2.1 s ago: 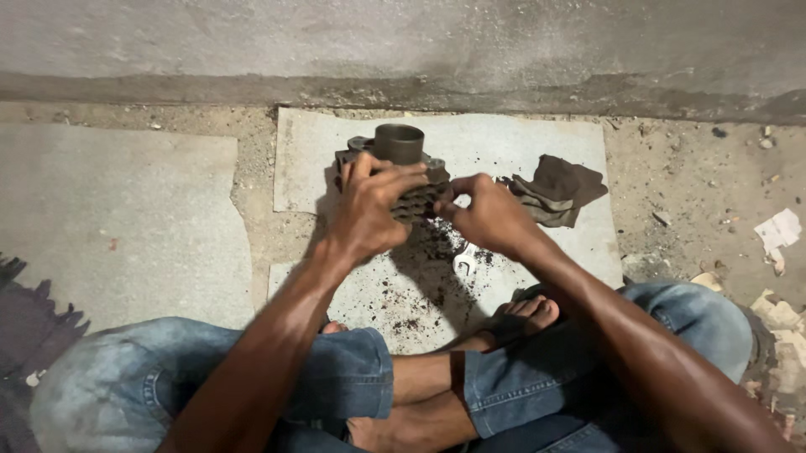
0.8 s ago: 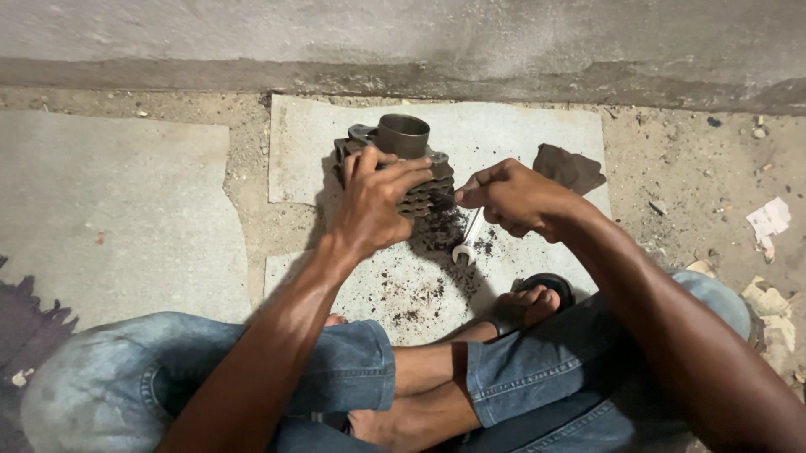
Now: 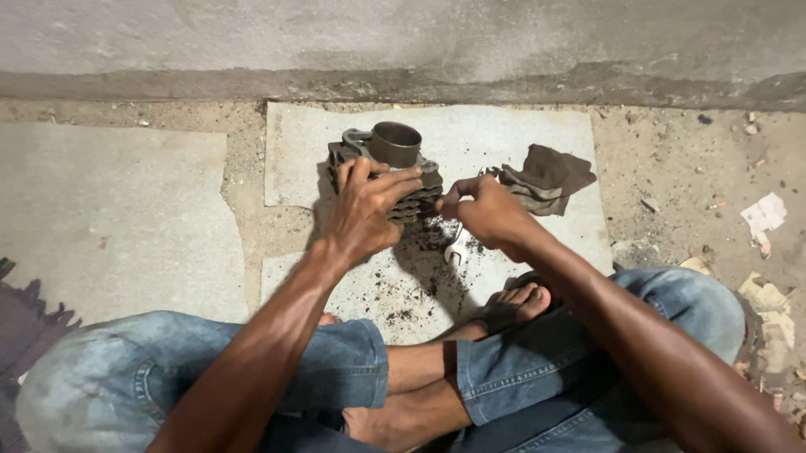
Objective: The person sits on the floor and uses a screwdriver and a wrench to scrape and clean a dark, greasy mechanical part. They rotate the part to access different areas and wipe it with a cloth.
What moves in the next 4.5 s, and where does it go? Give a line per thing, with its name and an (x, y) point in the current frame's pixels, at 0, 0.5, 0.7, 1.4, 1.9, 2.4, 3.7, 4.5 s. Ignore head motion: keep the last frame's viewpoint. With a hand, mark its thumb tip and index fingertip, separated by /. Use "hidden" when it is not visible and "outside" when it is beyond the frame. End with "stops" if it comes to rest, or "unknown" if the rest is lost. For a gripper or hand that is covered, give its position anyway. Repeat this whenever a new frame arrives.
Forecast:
flat metal scraper blade: (436, 203) (431, 196) (430, 194) (440, 189) (438, 188) (441, 188) (449, 202) (439, 181)
left hand: (390, 212)/(416, 184) (385, 210)/(414, 179) (391, 206)/(416, 172) (393, 203)/(404, 159) (388, 202)/(406, 161) (383, 202)/(411, 165) (398, 205)/(425, 177) (395, 192)/(418, 157)
right hand: (436, 204)/(441, 208) (430, 202)/(435, 203) (429, 200)/(434, 198) (445, 200)/(450, 190) (441, 201)/(449, 191) (450, 187)/(450, 195) (452, 210)/(458, 202) (448, 189)/(446, 182)

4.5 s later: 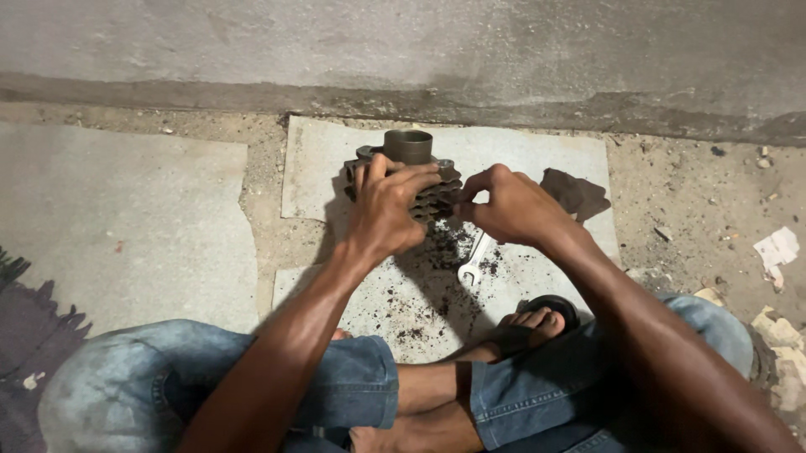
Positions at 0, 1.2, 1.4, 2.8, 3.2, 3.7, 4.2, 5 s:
dark finned engine cylinder: (408, 177) (407, 175) (400, 170) (396, 171) (404, 172) (406, 174) (401, 172) (392, 160)
flat metal scraper blade: (457, 204) (452, 193) (435, 188) (436, 182) (437, 184) (439, 187) (441, 190) (430, 179)
left hand: (411, 211)/(436, 179) (406, 209)/(430, 176) (405, 194)/(423, 156) (396, 204)/(415, 162) (403, 208)/(411, 184) (420, 198)/(432, 177) (405, 207)/(428, 168) (397, 198)/(401, 152)
right hand: (466, 212)/(464, 204) (457, 205)/(455, 198) (439, 199)/(443, 201) (447, 192)/(443, 182) (444, 184)/(451, 186) (451, 185)/(459, 198) (454, 200)/(447, 189) (430, 193)/(434, 184)

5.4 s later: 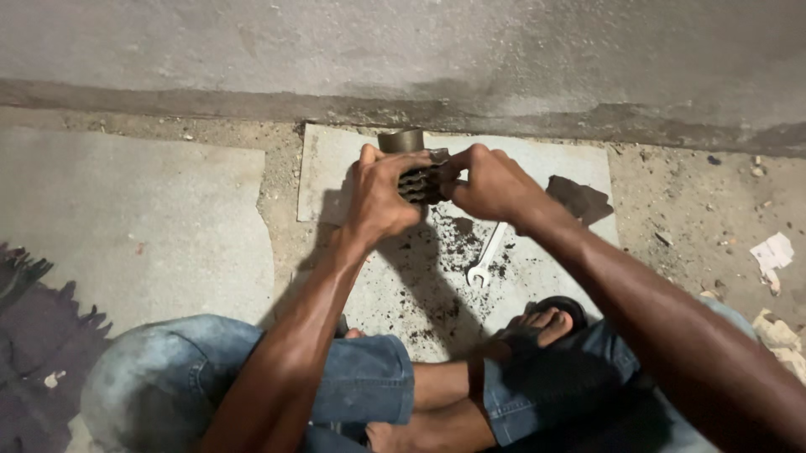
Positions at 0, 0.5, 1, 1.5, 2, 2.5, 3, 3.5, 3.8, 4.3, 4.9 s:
flat metal scraper blade: (443, 184) (441, 192) (445, 176) (447, 185) (456, 186) (453, 166) (445, 164) (446, 167) (448, 169) (452, 185) (461, 186)
left hand: (402, 202)/(425, 164) (404, 212)/(424, 176) (409, 211)/(431, 169) (413, 198)/(427, 166) (413, 201)/(430, 165) (416, 199)/(428, 161) (420, 177)/(428, 155) (426, 189)/(434, 161) (424, 189)/(434, 157) (424, 199)/(442, 172) (421, 199)/(448, 175)
right hand: (458, 195)/(444, 188) (450, 199)/(441, 186) (462, 188)/(448, 188) (451, 195)/(443, 186) (460, 201)/(470, 187) (461, 178)/(459, 176) (461, 174)/(469, 179) (459, 178)/(460, 179) (461, 179)/(461, 178) (467, 183)/(463, 186) (469, 197)/(468, 201)

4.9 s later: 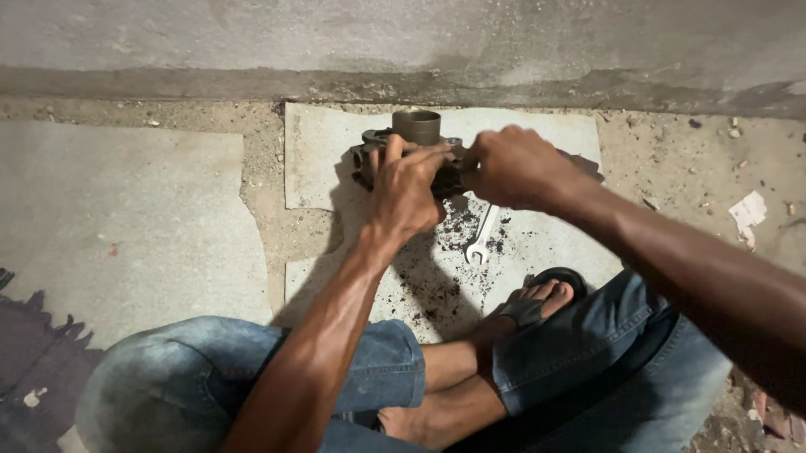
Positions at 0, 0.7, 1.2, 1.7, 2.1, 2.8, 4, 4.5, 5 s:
flat metal scraper blade: (461, 167) (484, 173) (478, 180) (462, 185) (474, 185) (463, 185) (463, 195) (486, 168) (476, 169)
left hand: (419, 182)/(446, 156) (415, 189)/(427, 148) (416, 196)/(433, 155) (418, 194)/(440, 160) (415, 200)/(439, 164) (413, 202)/(436, 173) (418, 199)/(439, 168) (416, 198)/(437, 169) (414, 196)/(435, 160)
right hand: (470, 179)/(469, 182) (487, 183)/(473, 167) (484, 189)/(472, 180) (476, 194)/(475, 191) (481, 189)/(479, 184) (469, 192)/(471, 186) (476, 205)/(473, 199) (493, 182)/(495, 178) (493, 179)/(501, 174)

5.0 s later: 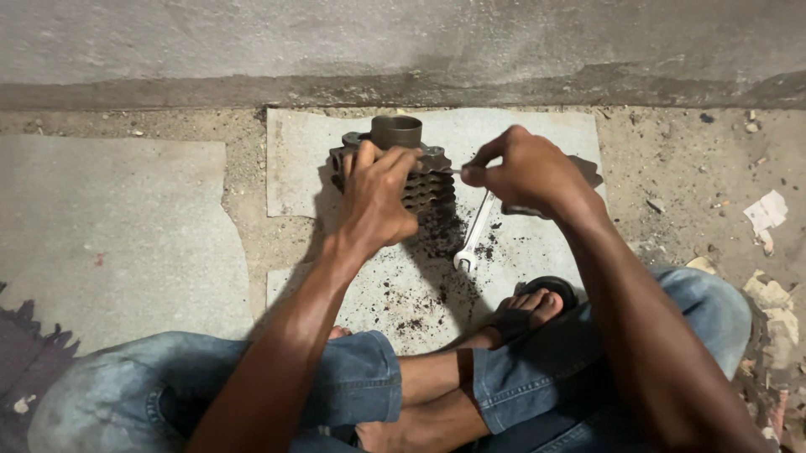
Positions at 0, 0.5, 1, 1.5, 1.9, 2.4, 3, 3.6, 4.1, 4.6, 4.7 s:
dark finned engine cylinder: (398, 167) (398, 166) (395, 166) (400, 164) (397, 165) (398, 164) (382, 153) (399, 169) (399, 163) (409, 165) (408, 168)
flat metal scraper blade: (457, 171) (463, 168) (455, 170) (470, 165) (466, 165) (498, 142) (484, 154) (504, 97) (491, 131) (461, 146) (464, 145)
left hand: (398, 198)/(418, 160) (396, 198)/(418, 159) (396, 198)/(418, 156) (393, 200)/(417, 157) (397, 195)/(417, 159) (391, 201)/(409, 160) (389, 197)/(379, 143) (399, 203)/(401, 151) (398, 199)/(402, 146) (403, 199)/(411, 149) (402, 197)/(413, 145)
right hand: (474, 182)/(486, 176) (472, 183)/(476, 175) (464, 182)/(469, 176) (484, 180)/(486, 170) (481, 171)/(484, 165) (503, 156)/(505, 151) (488, 176)/(478, 135) (503, 78)/(504, 77) (584, 35)/(536, 94) (524, 53)/(503, 109) (535, 54)/(507, 109)

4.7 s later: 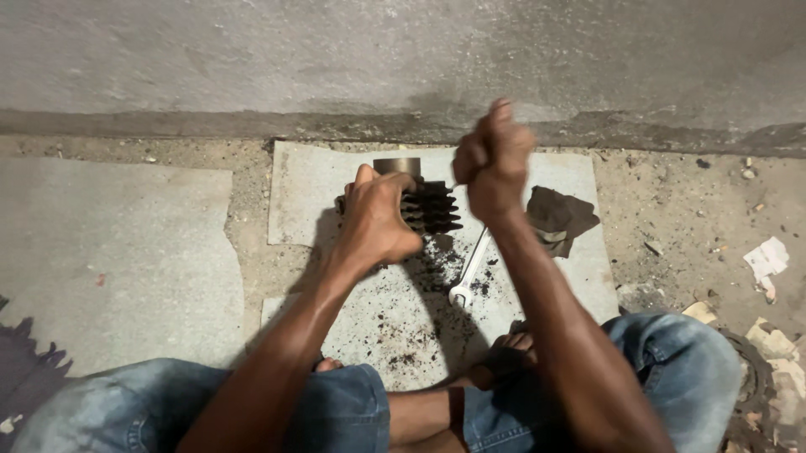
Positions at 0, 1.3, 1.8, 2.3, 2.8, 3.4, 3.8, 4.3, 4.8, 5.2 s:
flat metal scraper blade: (456, 185) (454, 188) (449, 193) (443, 193) (459, 186) (471, 182) (445, 193) (452, 184) (438, 190) (450, 186)
left hand: (397, 230)/(410, 180) (411, 227)/(419, 184) (409, 229)/(423, 180) (408, 228)/(419, 189) (417, 226)/(426, 181) (409, 228)/(418, 187) (402, 230)/(407, 200) (425, 222)/(425, 185) (420, 220)/(424, 187) (417, 231)/(426, 187)
right hand: (523, 104)/(499, 153) (497, 128)/(487, 169) (494, 125)/(488, 166) (494, 123)/(487, 166) (513, 122)/(493, 164) (521, 115)/(501, 165) (510, 107)/(493, 162) (511, 124)/(481, 169) (495, 128)/(471, 176) (509, 127)/(479, 172)

